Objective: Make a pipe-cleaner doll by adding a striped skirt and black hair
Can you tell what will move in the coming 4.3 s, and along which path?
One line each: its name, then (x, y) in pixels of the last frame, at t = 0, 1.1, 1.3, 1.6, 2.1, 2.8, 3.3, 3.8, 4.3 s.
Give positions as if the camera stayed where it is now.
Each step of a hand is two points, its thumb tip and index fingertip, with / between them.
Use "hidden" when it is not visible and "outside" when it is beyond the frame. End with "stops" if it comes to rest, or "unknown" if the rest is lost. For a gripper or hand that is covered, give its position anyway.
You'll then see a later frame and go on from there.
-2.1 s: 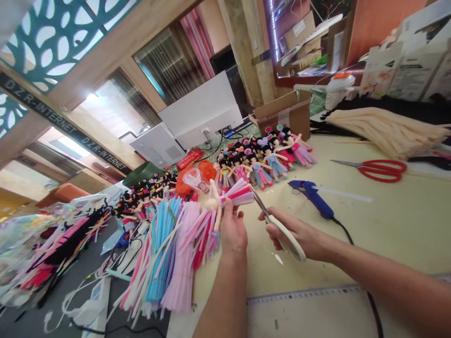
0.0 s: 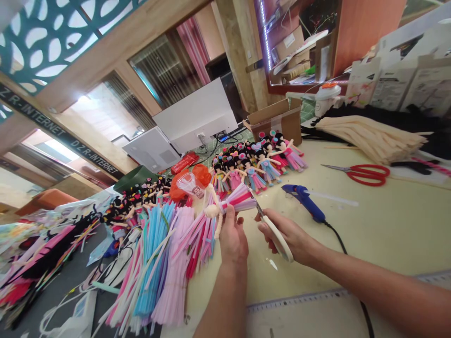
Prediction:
pipe-cleaner doll with striped skirt and no hair: (228, 204) (220, 204) (221, 204) (222, 204) (222, 203) (222, 203) (216, 204) stops
left hand: (229, 203)/(230, 205) (221, 202)/(220, 205) (223, 203)/(222, 206) (224, 203)/(223, 206) (226, 203)/(223, 206) (226, 203)/(223, 206) (217, 202)/(216, 205) stops
right hand: (255, 223)/(256, 224) (253, 233)/(253, 231) (253, 235)/(253, 230) (253, 233)/(254, 230) (252, 231)/(254, 230) (251, 229)/(255, 232) (257, 226)/(256, 229) (254, 230)/(254, 225) (255, 226)/(255, 227)

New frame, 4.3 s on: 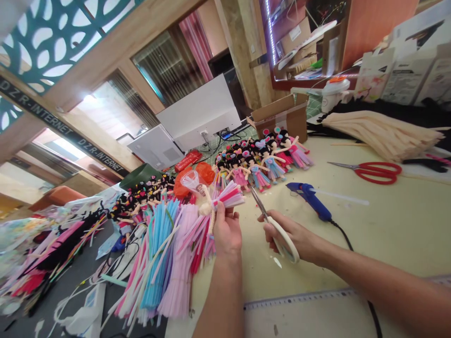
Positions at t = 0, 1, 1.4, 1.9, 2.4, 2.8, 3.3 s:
pipe-cleaner doll with striped skirt and no hair: (219, 202) (224, 202) (226, 203) (226, 202) (219, 199) (222, 197) (224, 189)
white-handled scissors: (272, 225) (271, 238) (274, 235) (275, 232) (277, 227) (282, 205) (289, 200)
left hand: (221, 199)/(222, 204) (226, 199)/(227, 203) (227, 199)/(227, 202) (226, 199)/(227, 202) (219, 202)/(223, 200) (226, 195)/(226, 194) (237, 193)/(228, 202)
right hand: (260, 224)/(259, 225) (257, 229)/(264, 241) (256, 228)/(265, 239) (254, 228)/(266, 239) (259, 227)/(262, 231) (264, 208)/(265, 204) (269, 199)/(271, 193)

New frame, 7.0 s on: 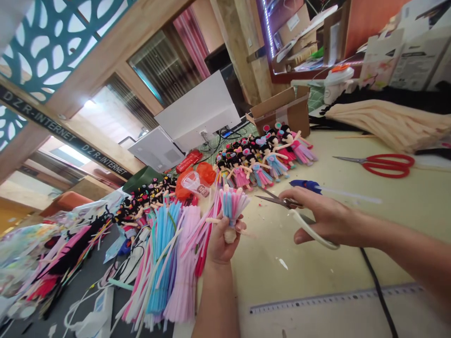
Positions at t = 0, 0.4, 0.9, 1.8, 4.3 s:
pipe-cleaner doll with striped skirt and no hair: (231, 214) (237, 216) (239, 216) (242, 216) (247, 218)
white-handled scissors: (296, 213) (302, 215) (305, 215) stops
left hand: (228, 216)/(233, 215) (232, 217)/(237, 217) (236, 218)/(240, 217) (239, 219)/(242, 219) (245, 220)/(249, 221)
right hand: (291, 238)/(278, 206) (287, 242)/(276, 211) (287, 239)/(277, 212) (285, 238)/(275, 211) (282, 234)/(279, 216)

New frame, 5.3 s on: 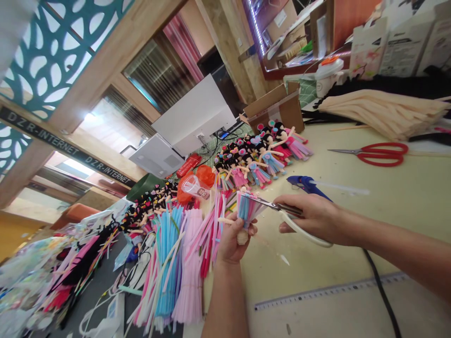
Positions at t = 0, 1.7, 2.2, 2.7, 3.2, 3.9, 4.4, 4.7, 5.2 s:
white-handled scissors: (287, 216) (287, 212) (286, 212) (287, 212) (286, 212) (286, 212) (286, 212) (285, 211) (290, 205)
left hand: (243, 219)/(246, 218) (249, 218)/(251, 219) (249, 218)/(251, 219) (250, 219)/(252, 217) (254, 219)/(255, 217) (255, 218)/(255, 218) (256, 217)/(257, 219) (254, 217)/(256, 218) (249, 216)/(250, 216)
right hand: (276, 227)/(277, 217) (278, 223)/(282, 216) (278, 224)/(284, 218) (280, 226)/(282, 218) (282, 223)/(279, 214) (280, 222)/(284, 218) (280, 222)/(281, 218) (277, 222)/(280, 220) (277, 215)/(276, 211)

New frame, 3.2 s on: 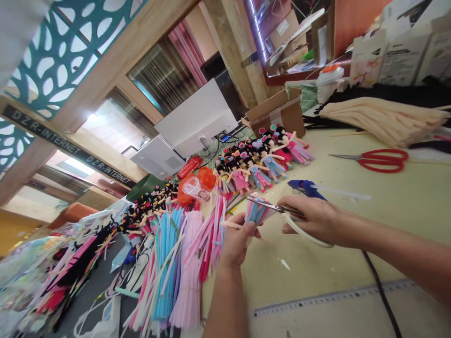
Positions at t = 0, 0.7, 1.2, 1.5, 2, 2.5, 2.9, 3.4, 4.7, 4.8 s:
pipe-cleaner doll with striped skirt and no hair: (251, 222) (252, 221) (253, 222) (253, 221) (247, 218) (240, 217) stops
white-handled scissors: (288, 216) (287, 215) (287, 216) (286, 215) (292, 209) (293, 218) (297, 220) (295, 208) (293, 212) (292, 212)
left hand: (255, 222)/(256, 220) (256, 221)/(256, 221) (257, 220)/(258, 222) (255, 220)/(257, 221) (250, 219)/(251, 219) (239, 218)/(242, 217) (237, 219)/(241, 217) (238, 221)/(241, 219) (239, 214)/(238, 215) (239, 213)/(238, 213)
right hand: (283, 227)/(280, 217) (281, 226)/(285, 221) (281, 225)/(282, 222) (279, 225)/(281, 224) (279, 218)/(277, 215) (282, 234)/(277, 227) (284, 235)/(280, 231) (280, 214)/(279, 216) (280, 222)/(272, 210) (278, 222)/(271, 209)

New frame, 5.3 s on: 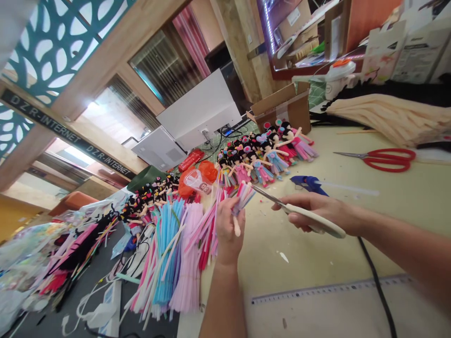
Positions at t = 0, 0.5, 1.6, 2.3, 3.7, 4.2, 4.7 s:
pipe-cleaner doll with striped skirt and no hair: (237, 207) (237, 206) (239, 205) (239, 205) (277, 230) (264, 204) (257, 207)
white-handled scissors: (296, 210) (294, 210) (292, 211) (294, 211) (297, 237) stops
left hand: (244, 211)/(240, 201) (243, 211)/(243, 199) (244, 211)/(246, 200) (245, 211)/(248, 200) (262, 243)/(280, 243) (263, 202)/(262, 199) (259, 205)/(260, 208)
right hand: (282, 220)/(272, 213) (280, 219)/(273, 213) (277, 218)/(273, 216) (276, 217)/(282, 220) (286, 201)/(269, 205) (281, 201)/(269, 198) (273, 212)/(269, 213)

